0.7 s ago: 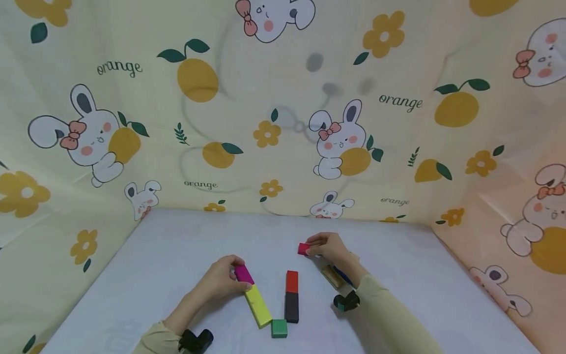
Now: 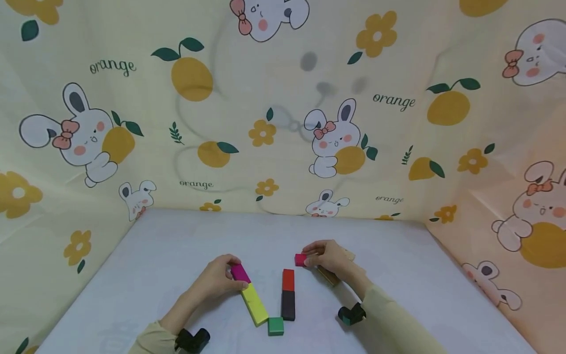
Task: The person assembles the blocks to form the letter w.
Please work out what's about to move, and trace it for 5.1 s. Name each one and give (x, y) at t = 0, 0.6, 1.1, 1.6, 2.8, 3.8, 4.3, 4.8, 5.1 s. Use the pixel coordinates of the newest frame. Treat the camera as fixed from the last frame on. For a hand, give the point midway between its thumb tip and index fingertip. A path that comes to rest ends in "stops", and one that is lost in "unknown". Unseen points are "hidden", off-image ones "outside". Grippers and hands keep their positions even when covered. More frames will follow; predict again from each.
right hand: (309, 255) (309, 259) (308, 261) (307, 262) (311, 254) (333, 272) stops

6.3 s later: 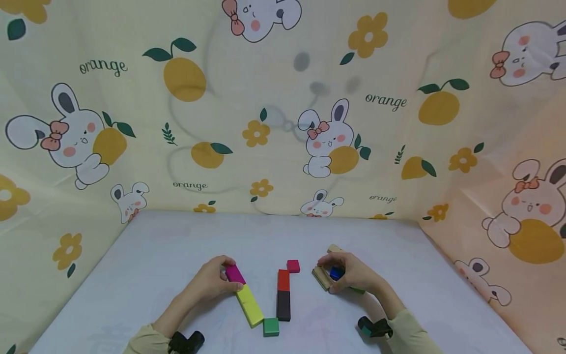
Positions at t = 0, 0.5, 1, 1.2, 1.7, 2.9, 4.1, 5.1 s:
gold-brown rectangular block: (322, 278) (322, 279) (322, 276) (321, 272) (310, 283) stops
right hand: (327, 274) (327, 275) (327, 270) (326, 269) (315, 279) stops

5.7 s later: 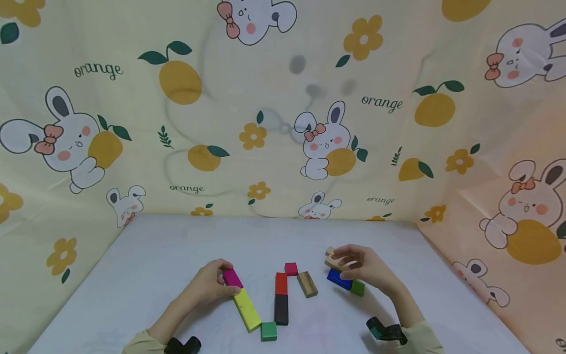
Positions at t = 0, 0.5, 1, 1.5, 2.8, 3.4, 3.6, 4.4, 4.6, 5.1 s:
blue rectangular block: (340, 279) (340, 279) (340, 281) (336, 281) (336, 284) (335, 284) (336, 282) (326, 313) (324, 313) (321, 310)
right hand: (341, 262) (346, 269) (346, 273) (343, 274) (339, 280) (339, 279) (340, 278) (331, 304) (329, 304) (327, 299)

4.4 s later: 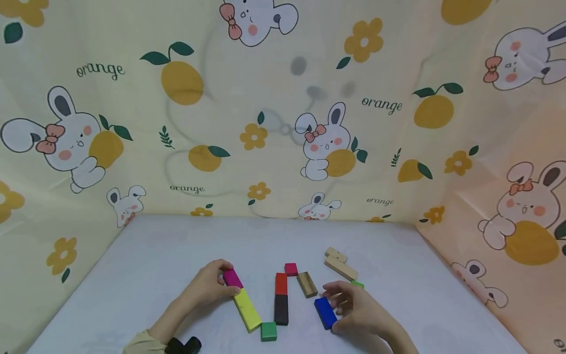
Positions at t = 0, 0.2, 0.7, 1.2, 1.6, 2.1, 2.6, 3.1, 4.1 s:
right hand: (331, 305) (329, 304) (327, 299) (327, 298) (325, 298) (325, 298) (325, 299) (325, 299) (356, 285)

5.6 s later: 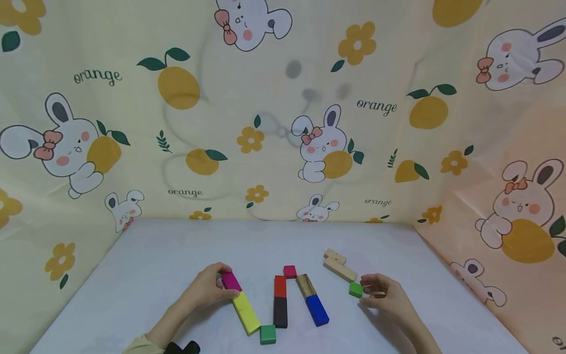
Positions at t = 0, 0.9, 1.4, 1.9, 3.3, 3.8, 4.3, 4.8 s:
light green square block: (356, 290) (356, 290) (355, 291) (351, 296) (338, 328) stops
right hand: (365, 289) (364, 290) (362, 290) (358, 296) (343, 322) stops

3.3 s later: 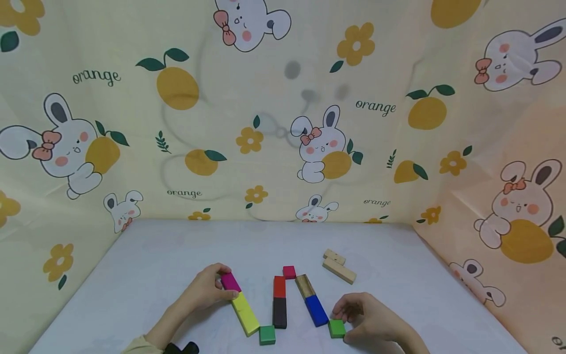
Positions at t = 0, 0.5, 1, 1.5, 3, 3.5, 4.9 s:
right hand: (342, 323) (342, 323) (342, 323) (343, 323) (349, 269) (345, 273) (340, 275)

